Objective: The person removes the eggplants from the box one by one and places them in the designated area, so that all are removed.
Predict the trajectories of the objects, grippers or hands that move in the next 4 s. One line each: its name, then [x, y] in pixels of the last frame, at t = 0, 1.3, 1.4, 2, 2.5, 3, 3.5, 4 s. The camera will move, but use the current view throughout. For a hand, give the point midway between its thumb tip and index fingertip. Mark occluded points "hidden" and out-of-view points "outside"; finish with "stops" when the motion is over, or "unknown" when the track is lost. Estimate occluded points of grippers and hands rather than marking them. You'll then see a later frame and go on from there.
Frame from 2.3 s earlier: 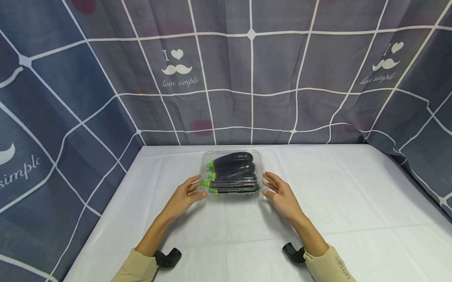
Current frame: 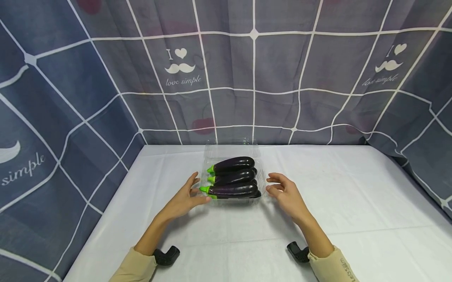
right hand: [267, 182] [230, 158] [229, 159] [229, 163] [227, 163] [228, 164] [229, 163] [232, 159]

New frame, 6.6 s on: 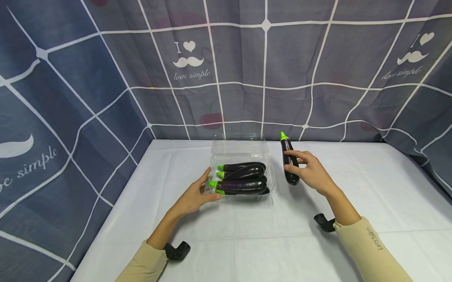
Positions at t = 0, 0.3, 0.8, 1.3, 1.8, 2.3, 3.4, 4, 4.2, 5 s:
dark purple eggplant with green stem: [289, 160] [294, 165] [295, 171] [295, 173] [296, 174] [296, 174] [278, 174] stops
right hand: [284, 160] [289, 166] [289, 171] [289, 174] [290, 174] [290, 174] [287, 173] [280, 176] stops

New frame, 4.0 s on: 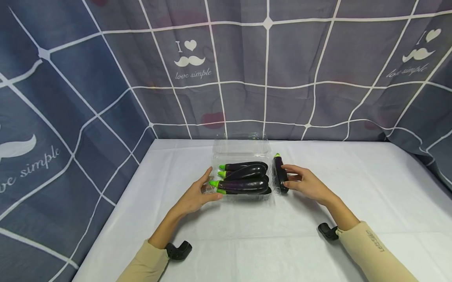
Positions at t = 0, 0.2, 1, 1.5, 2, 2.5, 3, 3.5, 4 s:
right hand: [282, 175] [281, 175] [282, 175] [284, 174] [281, 167] [261, 165] [240, 161] [237, 168] [244, 167]

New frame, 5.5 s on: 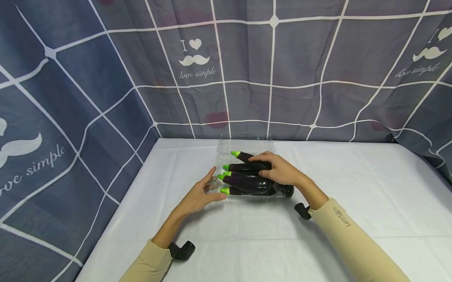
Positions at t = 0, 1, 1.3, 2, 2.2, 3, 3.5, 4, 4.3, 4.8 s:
dark purple eggplant with green stem: [255, 161] [267, 153] [273, 155] [290, 163] [295, 165] [301, 174] [300, 176] [300, 179] stops
right hand: [253, 167] [263, 161] [269, 161] [286, 164] [291, 166] [297, 172] [297, 174] [297, 175] stops

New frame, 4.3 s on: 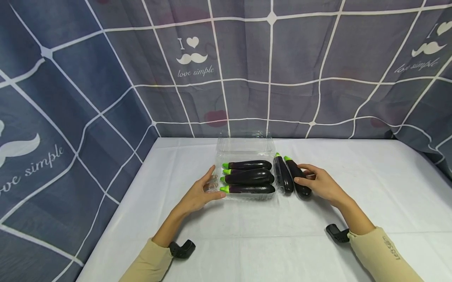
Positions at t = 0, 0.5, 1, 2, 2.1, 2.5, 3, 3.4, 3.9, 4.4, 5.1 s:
right hand: [295, 173] [296, 175] [294, 176] [296, 175] [297, 175] [299, 174] [298, 174] [301, 172] [300, 171] [290, 173] [270, 170]

